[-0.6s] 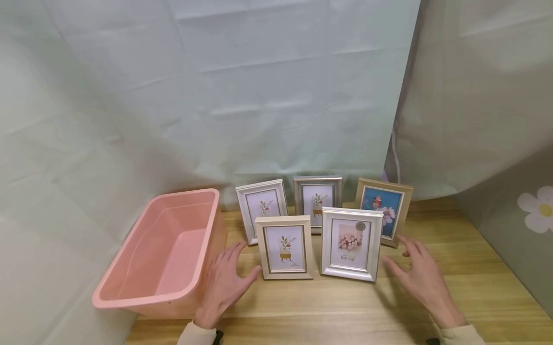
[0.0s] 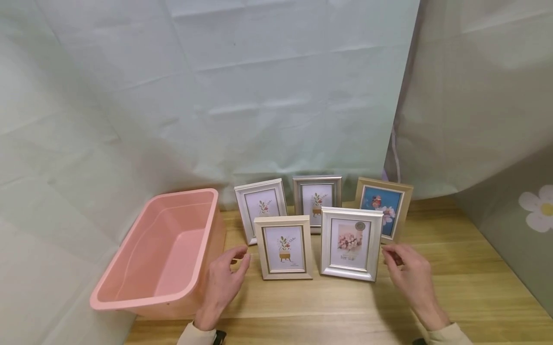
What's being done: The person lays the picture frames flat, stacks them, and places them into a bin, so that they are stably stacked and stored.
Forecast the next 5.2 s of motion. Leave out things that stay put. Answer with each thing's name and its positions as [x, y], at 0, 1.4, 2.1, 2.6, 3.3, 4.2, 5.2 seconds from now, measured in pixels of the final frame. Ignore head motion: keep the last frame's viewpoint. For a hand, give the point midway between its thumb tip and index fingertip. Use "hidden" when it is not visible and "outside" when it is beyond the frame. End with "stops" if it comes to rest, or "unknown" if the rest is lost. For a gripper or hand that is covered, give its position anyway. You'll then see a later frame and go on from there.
left hand: [238, 253] [253, 258] [254, 260] [255, 262] [253, 264] [251, 263] [243, 261]
right hand: [376, 253] [304, 238] [294, 232] [289, 230] [286, 233] [292, 239] [305, 245]

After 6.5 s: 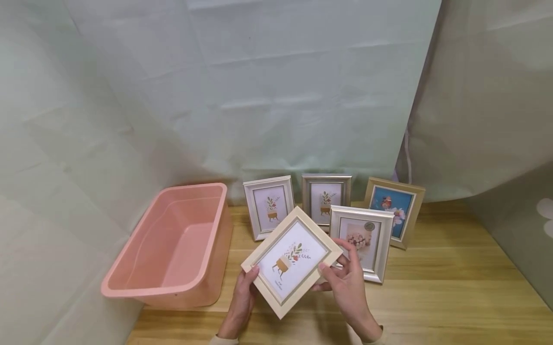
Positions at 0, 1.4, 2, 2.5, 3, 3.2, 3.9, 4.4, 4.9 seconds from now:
light wood picture frame with plant print: [291, 261] [295, 264] [292, 267] [290, 269] [291, 268] [292, 265] [293, 262] [287, 270] [287, 273]
left hand: [251, 263] [250, 265] [245, 261] [240, 260] [239, 262] [244, 269] [251, 281] [249, 287] [250, 288]
right hand: [317, 254] [320, 257] [315, 264] [316, 269] [320, 267] [321, 266] [318, 270] [309, 285] [309, 286]

